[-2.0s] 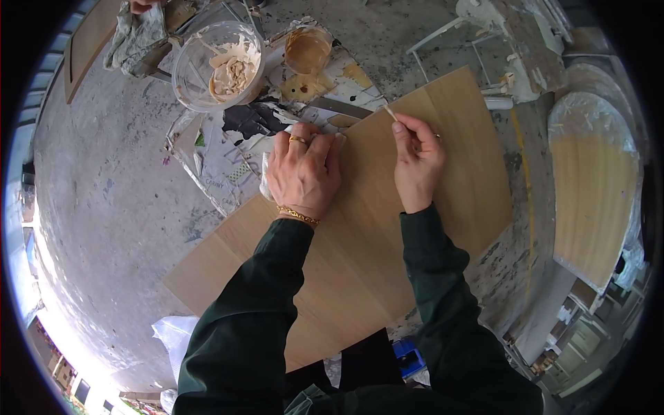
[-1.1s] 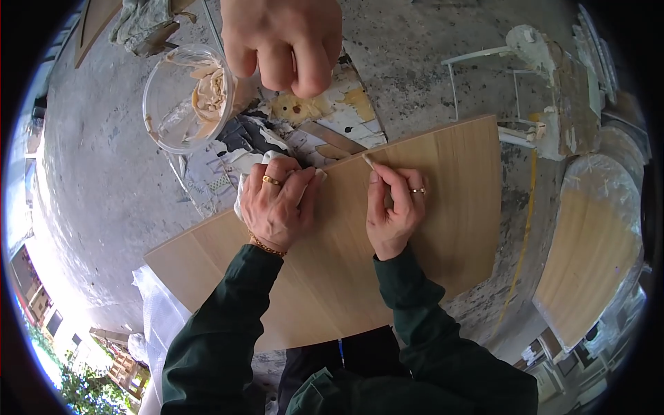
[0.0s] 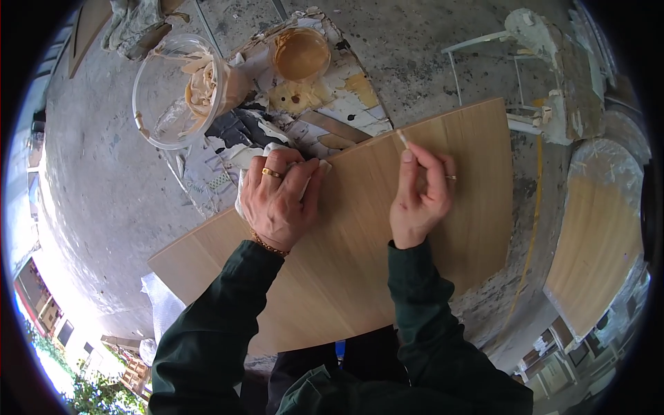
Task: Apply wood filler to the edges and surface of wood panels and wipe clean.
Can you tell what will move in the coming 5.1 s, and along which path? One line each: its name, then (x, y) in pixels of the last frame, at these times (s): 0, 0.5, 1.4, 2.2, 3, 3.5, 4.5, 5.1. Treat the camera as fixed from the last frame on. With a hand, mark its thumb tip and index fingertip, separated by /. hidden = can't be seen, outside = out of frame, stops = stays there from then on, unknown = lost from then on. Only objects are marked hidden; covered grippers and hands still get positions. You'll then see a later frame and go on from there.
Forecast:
cotton swab: (404, 140) (424, 136) (429, 134) (423, 134) (427, 130) (449, 121) (471, 127) (460, 119)
white wiping cloth: (249, 178) (278, 171) (286, 166) hidden hidden (287, 167) (366, 133) (329, 141)
left hand: (316, 170)/(313, 166) (357, 151)/(351, 147) (359, 151)/(358, 143) unknown
right hand: (409, 155)/(413, 147) (428, 151)/(431, 140) (435, 150)/(438, 139) (430, 150)/(430, 137) (434, 147)/(434, 133) (453, 139)/(453, 126) (471, 141)/(476, 132) (465, 132)/(467, 121)

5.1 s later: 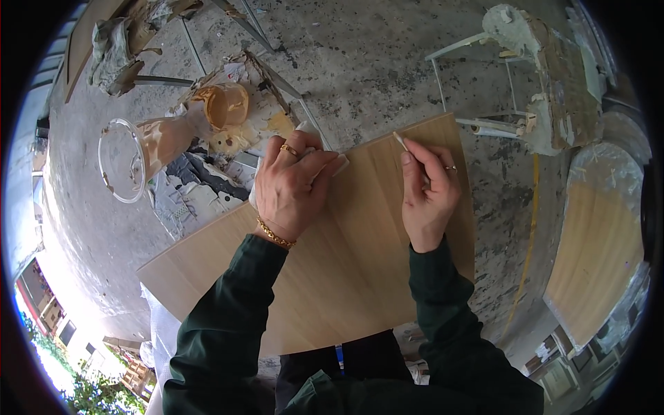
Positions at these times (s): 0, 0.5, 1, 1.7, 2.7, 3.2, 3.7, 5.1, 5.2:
cotton swab: (400, 142) (402, 142) (413, 134) (405, 137) (427, 127) (445, 121) (481, 133) (470, 132) (474, 134)
white wiping cloth: (259, 178) (263, 176) (263, 175) (263, 173) (266, 170) (267, 168) (269, 171) (371, 125) (369, 119)
left hand: (334, 165)/(331, 159) (335, 164)/(332, 158) (334, 163)/(332, 157) (335, 163)/(331, 160) (333, 164)/(330, 159) (335, 164)/(332, 160) (339, 159)/(336, 154) (450, 108)/(439, 100) (434, 100)/(427, 97)
right hand: (407, 156)/(408, 144) (411, 159)/(410, 144) (421, 155)/(422, 139) (418, 156)/(414, 139) (438, 145)/(436, 130) (452, 142)/(451, 126) (481, 145)/(484, 137) (469, 146)/(472, 137) (473, 147)/(475, 138)

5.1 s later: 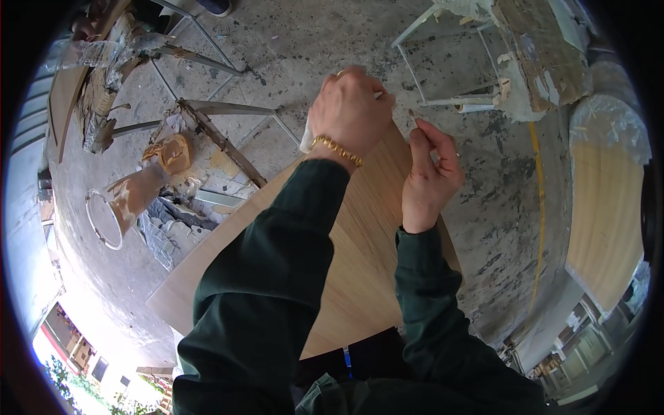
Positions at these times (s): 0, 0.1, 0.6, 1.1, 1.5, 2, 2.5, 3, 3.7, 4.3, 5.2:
cotton swab: (414, 118) (419, 118) (439, 118) (390, 144) (254, 240) (263, 211) (248, 248) (265, 214) (227, 254) (244, 306) (387, 328)
white wiping cloth: (308, 137) (313, 129) (260, 219) (227, 289) (230, 286) (233, 284) (237, 283) (237, 283) (241, 282) (224, 285) (208, 272)
left hand: (389, 96)/(376, 91) (377, 92)/(370, 90) (292, 198)/(274, 202) (259, 285)/(251, 292) (262, 282)/(254, 287) (263, 282)/(256, 286) (265, 286)/(261, 284) (265, 287)/(260, 286) (268, 288)/(261, 283) (258, 284)/(249, 288) (228, 273)/(224, 277)
right hand: (417, 133)/(417, 123) (421, 133)/(422, 123) (435, 132)/(437, 120) (385, 157)/(381, 149) (255, 252)/(259, 238) (261, 221)/(269, 209) (248, 255)/(250, 244) (264, 225)/(269, 213) (230, 264)/(229, 256) (243, 314)/(241, 305) (388, 337)/(384, 328)

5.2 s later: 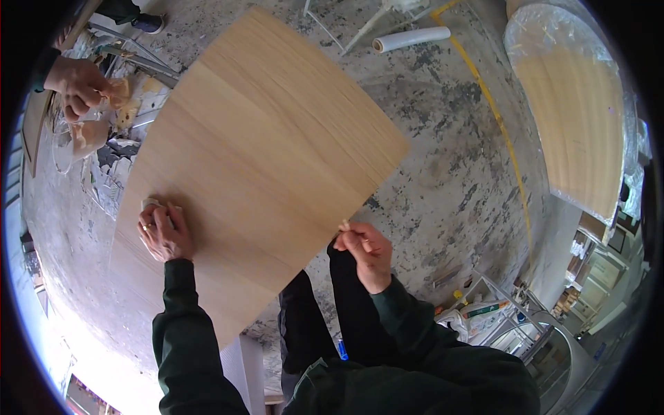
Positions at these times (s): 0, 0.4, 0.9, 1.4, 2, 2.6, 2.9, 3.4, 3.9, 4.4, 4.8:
cotton swab: (344, 225) (416, 164) (419, 151) (384, 190) (420, 157) (404, 153) (401, 152) (406, 153) (402, 158) (394, 168) (376, 186)
white wiping cloth: (149, 206) (185, 225) (196, 225) (192, 219) (190, 218) (184, 220) stops
left hand: (169, 206)/(165, 212) (193, 217)/(187, 222) (196, 213)/(192, 221) (196, 210)/(189, 217) (192, 208)/(184, 215) (188, 209)/(177, 215) stops
right hand: (349, 235)/(342, 228) (419, 166)/(412, 173) (413, 150)/(408, 161) (371, 189)/(373, 196) (418, 164)/(414, 160) (403, 158)/(404, 158) (401, 158)/(402, 158) (404, 159)/(406, 160) (402, 164)/(404, 164) (395, 173)/(397, 173) (379, 188)/(380, 188)

